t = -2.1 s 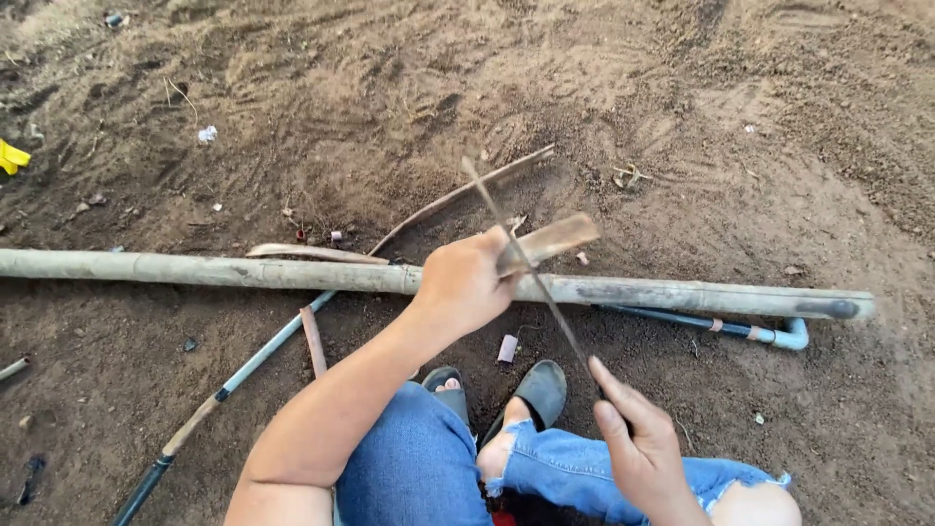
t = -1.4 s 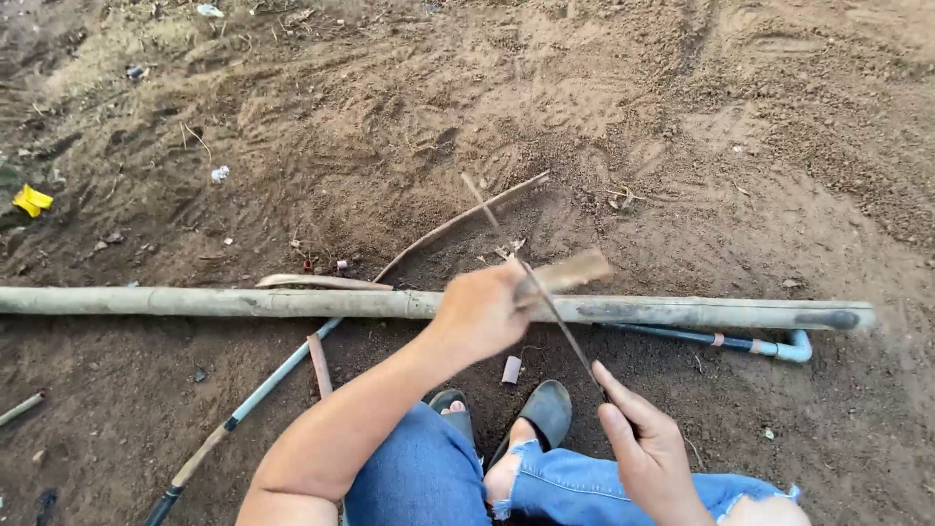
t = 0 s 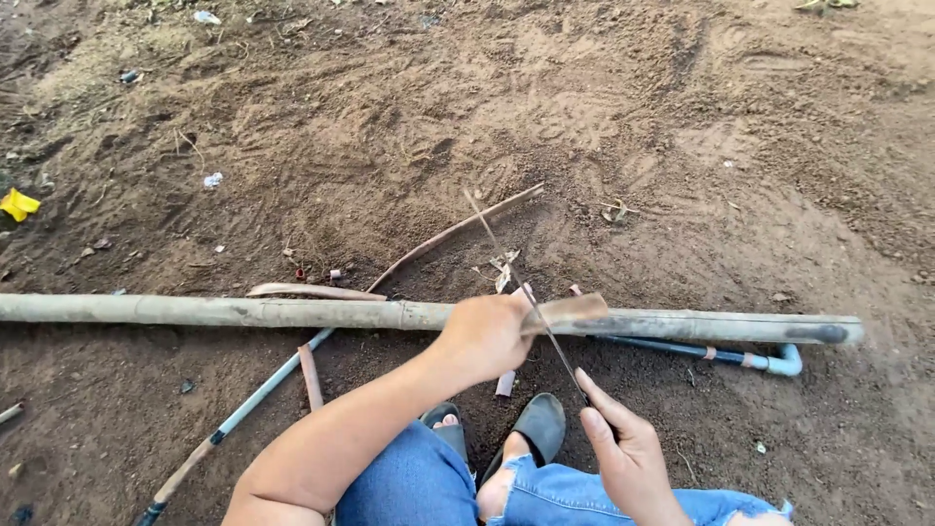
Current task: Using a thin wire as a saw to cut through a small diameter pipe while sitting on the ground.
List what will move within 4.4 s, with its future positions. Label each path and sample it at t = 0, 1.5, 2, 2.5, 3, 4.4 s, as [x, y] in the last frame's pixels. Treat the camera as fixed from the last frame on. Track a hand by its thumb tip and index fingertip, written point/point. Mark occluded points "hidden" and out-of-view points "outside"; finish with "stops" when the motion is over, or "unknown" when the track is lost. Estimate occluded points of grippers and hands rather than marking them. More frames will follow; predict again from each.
short tan pipe piece: [557, 314] [568, 333] [532, 289] [538, 292] stops

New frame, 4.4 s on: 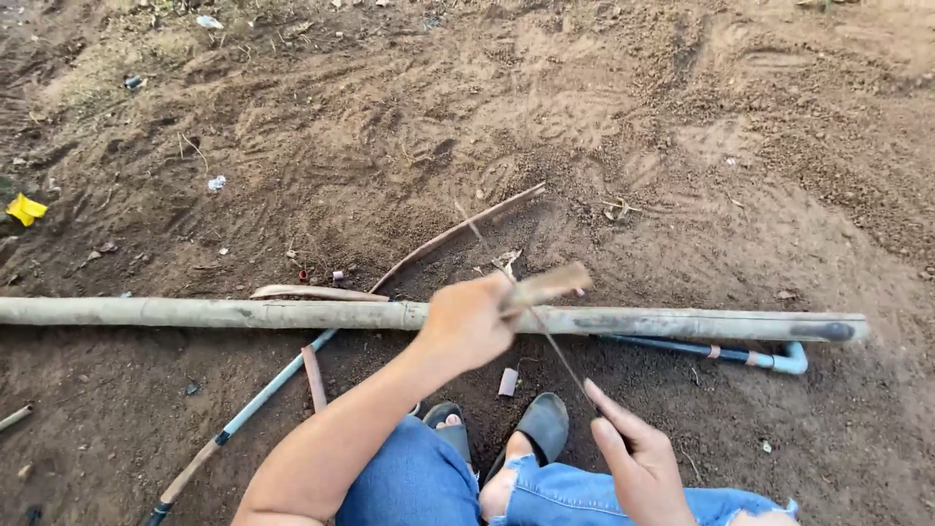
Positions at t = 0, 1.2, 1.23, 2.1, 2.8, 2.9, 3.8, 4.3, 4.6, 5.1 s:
thin metal saw blade: [530, 310] [516, 305] [512, 300] [506, 296] [499, 294] [494, 307] [502, 292] [500, 307] [500, 308] [510, 310]
short tan pipe piece: [539, 289] [524, 282] [531, 292] [545, 317] [543, 317] [507, 287] [544, 317] [515, 300] [515, 300] [510, 279]
left hand: [519, 317]/[505, 314] [504, 308]/[484, 311] [511, 312]/[488, 320] [512, 331]/[499, 332] [504, 332]/[497, 327] [486, 319]/[482, 315] [509, 330]/[492, 326] [490, 322]/[481, 318] [493, 324]/[485, 320] [483, 306]/[470, 303]
right hand: [597, 425]/[589, 386] [587, 419]/[578, 384] [583, 418]/[575, 382] [579, 431]/[571, 389] [577, 421]/[570, 380] [580, 429]/[569, 388] [574, 409]/[568, 370] [579, 416]/[570, 380] [580, 420]/[569, 383] [588, 427]/[578, 387]

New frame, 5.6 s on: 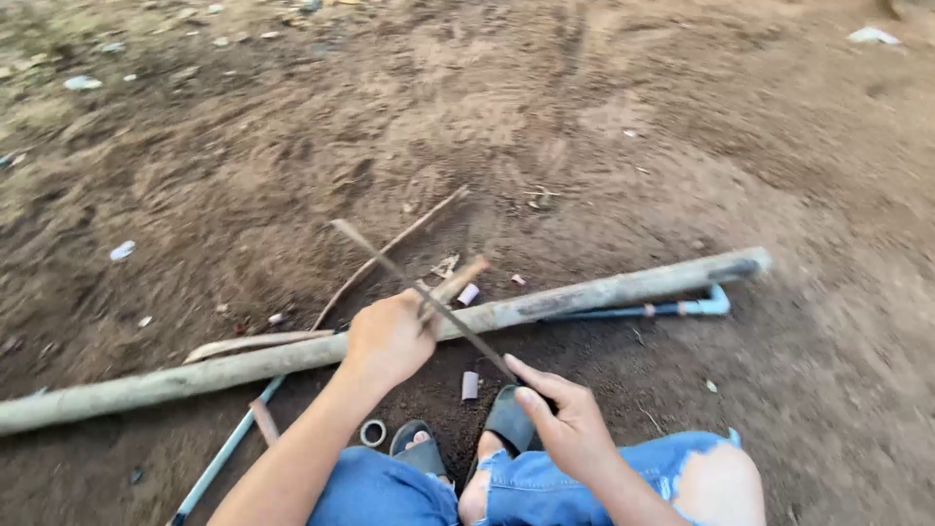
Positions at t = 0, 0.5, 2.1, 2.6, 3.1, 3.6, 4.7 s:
thin metal saw blade: [431, 301] [456, 316] hidden hidden [465, 310] [452, 333] [448, 339]
short tan pipe piece: [450, 288] [448, 288] hidden hidden [402, 268] [411, 295] [418, 301]
left hand: [428, 320]/[414, 320] [426, 328]/[419, 326] [410, 303]/[414, 298] [395, 296]/[392, 306] [387, 304]/[400, 304] [387, 320]/[396, 330] [392, 317]/[382, 334]
right hand: [522, 397]/[508, 363] [541, 400]/[529, 368] unknown

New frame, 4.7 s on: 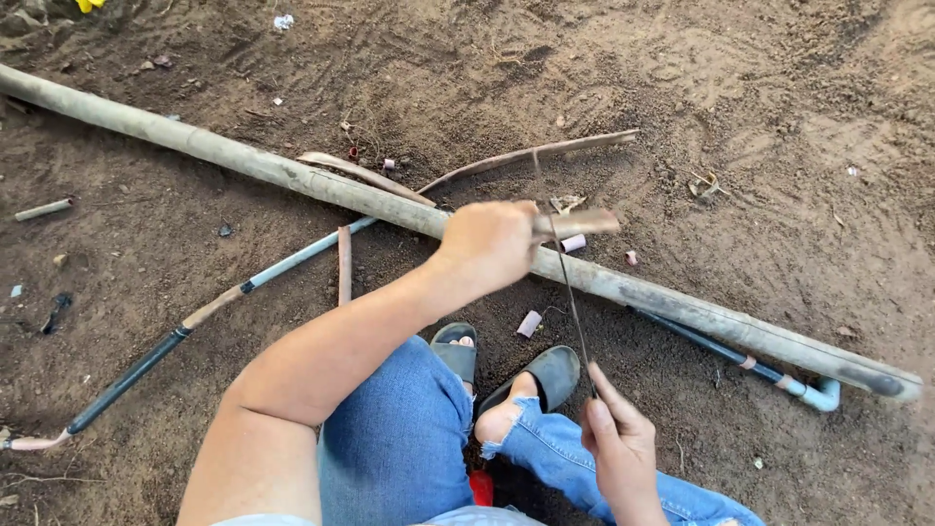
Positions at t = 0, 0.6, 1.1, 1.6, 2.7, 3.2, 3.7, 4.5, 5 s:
thin metal saw blade: [564, 275] [562, 264] [569, 238] [556, 253] [570, 265] [557, 251] [567, 246] [555, 246] [587, 272]
short tan pipe piece: [570, 225] [574, 226] [589, 252] [564, 212] [576, 213] [571, 211] [589, 212] [575, 217] [610, 260]
left hand: [535, 226]/[514, 236] [533, 241]/[523, 233] [551, 265]/[532, 257] [533, 224]/[513, 225] [545, 224]/[525, 225] [544, 222]/[518, 227] [558, 229]/[533, 230] [537, 236]/[527, 229] [564, 266]/[553, 259]
right hand: [593, 408]/[592, 371] [588, 389]/[586, 353] [585, 353]/[582, 318] [591, 381]/[584, 346] [600, 371]/[595, 335] [600, 378]/[591, 340] [599, 380]/[592, 341] [597, 377]/[592, 340] [602, 370]/[601, 331]

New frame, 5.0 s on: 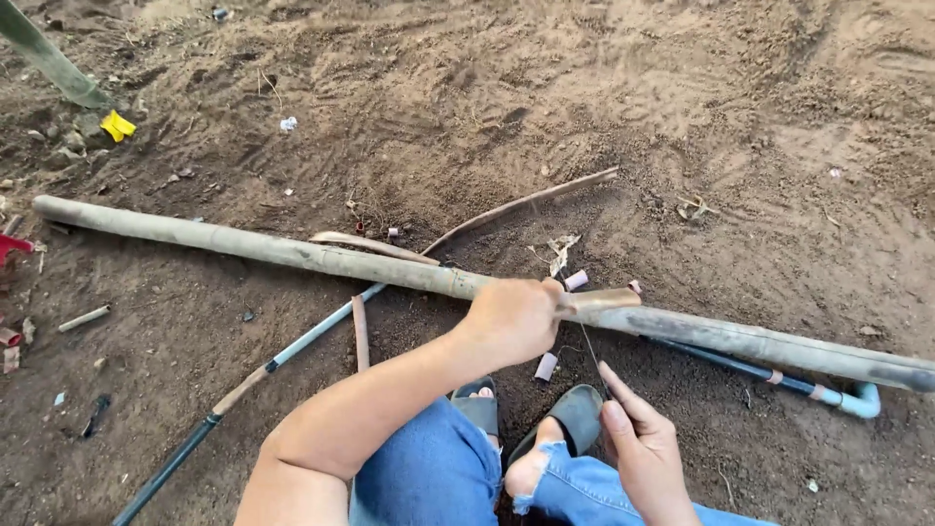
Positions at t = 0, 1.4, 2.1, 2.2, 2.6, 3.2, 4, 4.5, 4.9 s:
thin metal saw blade: [579, 317] [571, 316] [568, 308] [580, 315] [559, 270] [539, 269] [535, 288] [536, 271] [543, 300]
short tan pipe piece: [593, 302] [582, 283] [585, 288] [607, 318] [599, 310] [579, 312] [561, 300] [574, 311] [566, 294]
left hand: [551, 314]/[540, 307] [549, 297]/[533, 296] [555, 302]/[536, 303] [579, 332]/[555, 326] [563, 324]/[546, 319] [541, 327]/[525, 319] [535, 321]/[513, 315] [543, 326]/[518, 326] [533, 317]/[517, 311]
right hand: [607, 413]/[601, 373] [602, 409]/[596, 369] [604, 417]/[598, 377] [600, 407]/[596, 363] [602, 407]/[592, 364] [587, 409]/[578, 368] [583, 421]/[573, 379] [584, 411]/[575, 368] [595, 423]/[583, 377]

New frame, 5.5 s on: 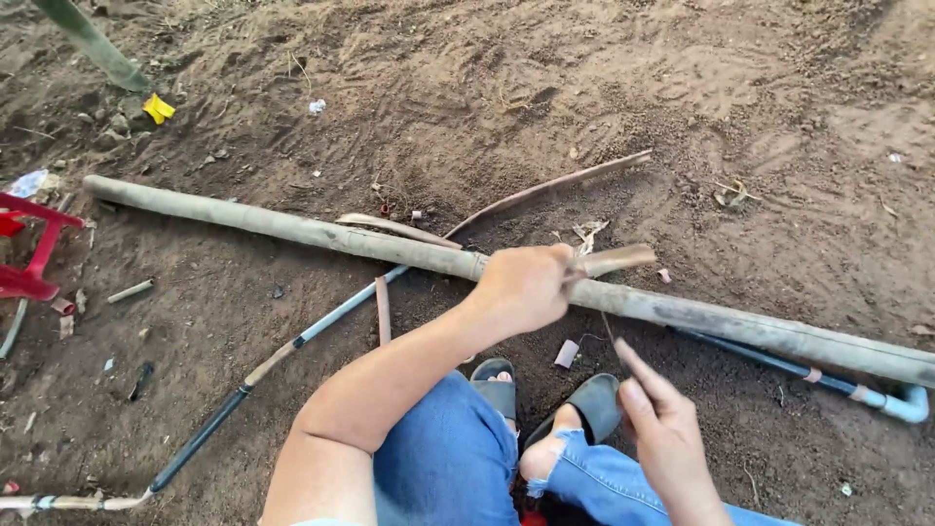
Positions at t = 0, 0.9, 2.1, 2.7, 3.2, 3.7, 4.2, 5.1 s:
thin metal saw blade: [592, 289] [600, 280] [593, 272] [591, 272] [590, 275] [593, 259] [574, 255] [590, 267]
short tan pipe piece: [606, 263] [631, 283] [626, 298] [619, 280] [611, 257] [626, 278] [602, 248] [616, 262]
left hand: [569, 280]/[558, 275] [587, 295]/[576, 284] [569, 298]/[566, 291] [572, 290]/[563, 277] [574, 270]/[555, 263] [586, 289]/[569, 279] [567, 263]/[554, 257] [576, 276]/[568, 269]
right hand: [625, 390]/[616, 349] [622, 386]/[619, 345] [622, 379]/[616, 340] stops

